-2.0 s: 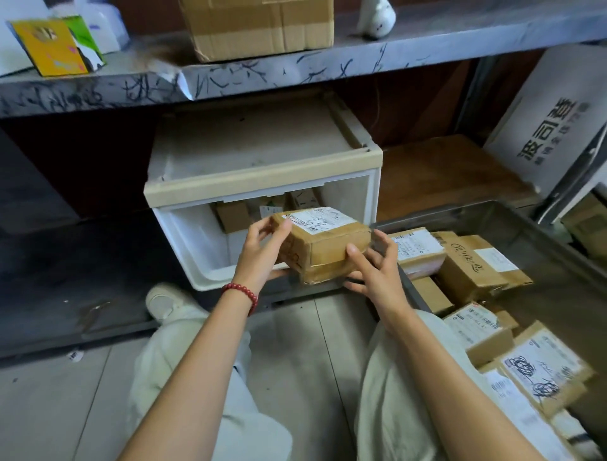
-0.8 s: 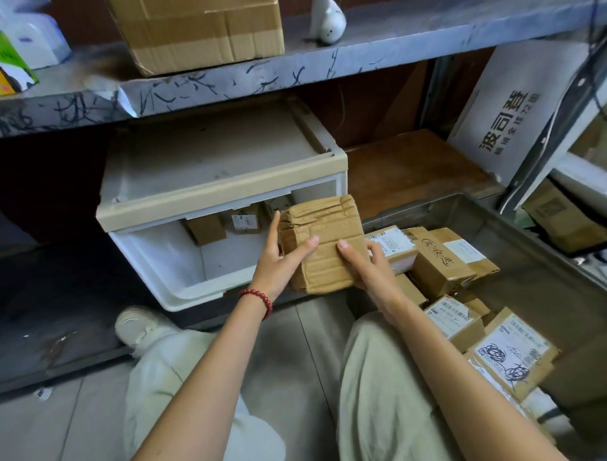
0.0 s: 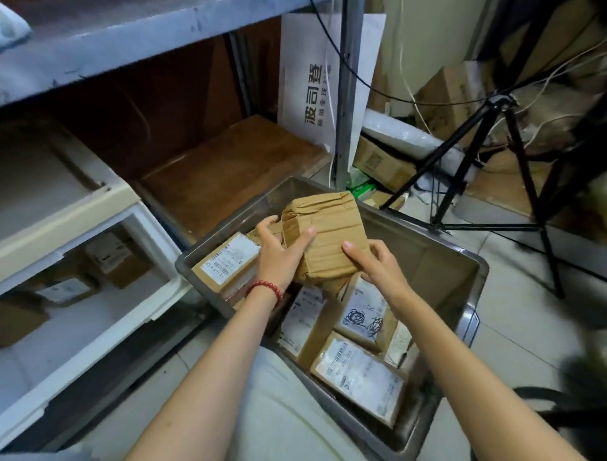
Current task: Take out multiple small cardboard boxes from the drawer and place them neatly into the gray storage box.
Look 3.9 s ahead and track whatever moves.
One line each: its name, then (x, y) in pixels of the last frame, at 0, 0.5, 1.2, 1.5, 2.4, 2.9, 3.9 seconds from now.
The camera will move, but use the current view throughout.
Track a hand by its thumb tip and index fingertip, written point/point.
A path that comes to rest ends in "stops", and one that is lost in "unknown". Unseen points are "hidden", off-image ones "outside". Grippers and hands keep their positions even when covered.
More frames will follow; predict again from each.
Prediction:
crumpled taped small cardboard box: (324, 238) (348, 240) (338, 244) (340, 266) (348, 274) stops
left hand: (317, 226)/(282, 215) (345, 233)/(317, 207) (345, 258)/(318, 232) (349, 284)/(338, 260) (78, 357)/(43, 335) (8, 429)/outside (74, 313)/(54, 298)
right hand: (345, 242)/(351, 244) (359, 258)/(369, 238) (362, 231)/(362, 233) (349, 262)/(353, 240) (96, 334)/(125, 296) (92, 355)/(114, 304) (104, 301)/(115, 265)

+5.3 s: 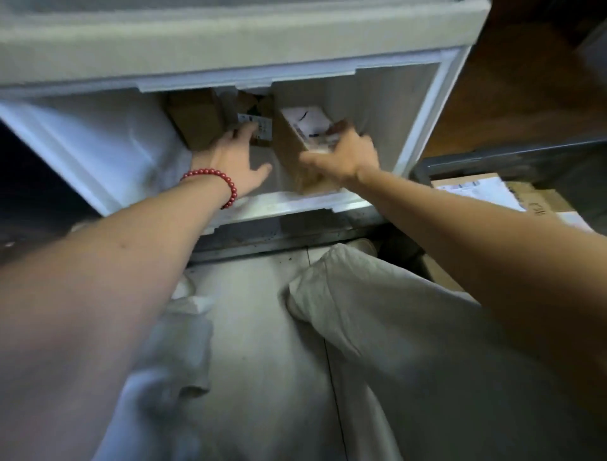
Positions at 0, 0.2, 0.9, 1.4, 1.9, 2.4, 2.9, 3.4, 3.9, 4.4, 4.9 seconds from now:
small box with red-cornered white label: (306, 147) (309, 168) (325, 200) (337, 172) (336, 143) (369, 164) (497, 157) outside outside (606, 203) (606, 203)
left hand: (270, 160)/(254, 117) (250, 165)/(248, 108) (282, 231)/(256, 142) (298, 236)/(277, 78) (281, 107)/(255, 100) (415, 117)/(303, 40) (502, 16)/(434, 73) outside outside outside/(603, 190) (506, 176)/(488, 145)
right hand: (297, 153)/(331, 137) (310, 188)/(342, 141) (368, 232)/(436, 102) (423, 140)/(449, 127) (438, 140)/(386, 134) (462, 124)/(446, 124) outside/(520, 134) outside outside outside (549, 178)/(558, 160)

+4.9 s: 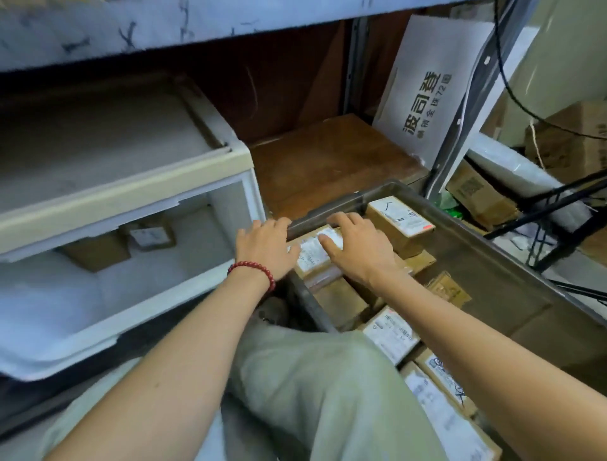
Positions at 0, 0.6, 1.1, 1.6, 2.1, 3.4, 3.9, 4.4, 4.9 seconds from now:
flat small box with green logo: (149, 235) (149, 235) (149, 235) (143, 230) (150, 239) (117, 278) (129, 271) (139, 261) (139, 264)
left hand: (300, 236)/(290, 218) (154, 297)/(134, 268) (124, 272)/(101, 249) (134, 248)/(109, 218) (140, 242)/(129, 232) (85, 297)/(56, 277) (36, 311)/(21, 298) (39, 293)/(38, 272) (59, 291)/(63, 277)
right hand: (320, 232)/(329, 217) (180, 276)/(192, 248) (154, 265)/(161, 230) (152, 246)/(173, 212) (151, 238)/(160, 223) (99, 285)/(123, 255) (130, 258)/(155, 255) (157, 241)/(172, 230) (142, 242)/(183, 241)

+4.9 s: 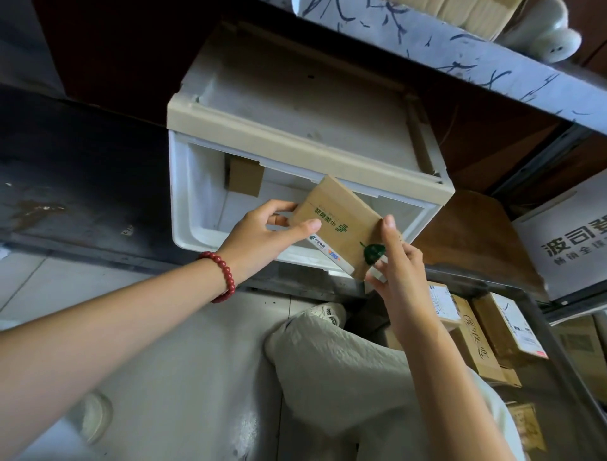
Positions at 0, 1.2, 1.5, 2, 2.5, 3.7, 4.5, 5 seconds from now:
flat small box with green logo: (341, 226) (574, 321) (601, 361) outside outside hidden hidden hidden
left hand: (318, 217)/(306, 204) (512, 289)/(499, 270) (559, 324)/(553, 309) outside outside (333, 246)/(332, 229) unknown
right hand: (386, 220)/(381, 232) (578, 328)/(568, 317) outside/(590, 374) outside outside (364, 268)/(378, 252) unknown

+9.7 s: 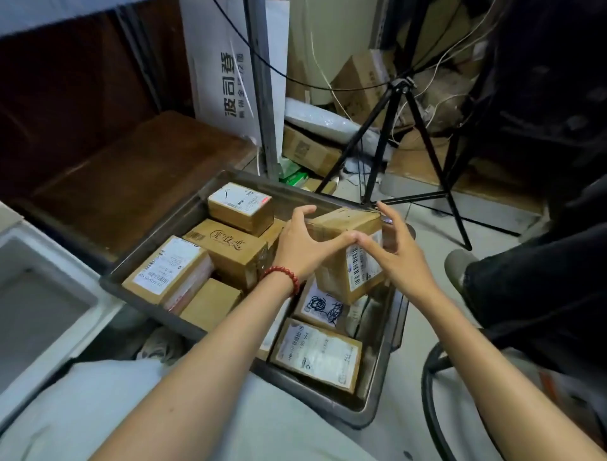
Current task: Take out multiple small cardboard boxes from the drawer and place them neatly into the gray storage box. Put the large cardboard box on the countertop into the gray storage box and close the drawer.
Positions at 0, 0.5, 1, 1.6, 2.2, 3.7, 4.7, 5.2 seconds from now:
plain small box with barcode label: (347, 253) (360, 252) (359, 290) (367, 313) hidden hidden hidden hidden
left hand: (357, 235)/(317, 207) (353, 224)/(344, 218) (360, 267)/(353, 253) (273, 251)/(255, 230) unknown
right hand: (357, 235)/(373, 202) (369, 223)/(376, 209) (358, 266)/(356, 248) (305, 245)/(314, 205) unknown

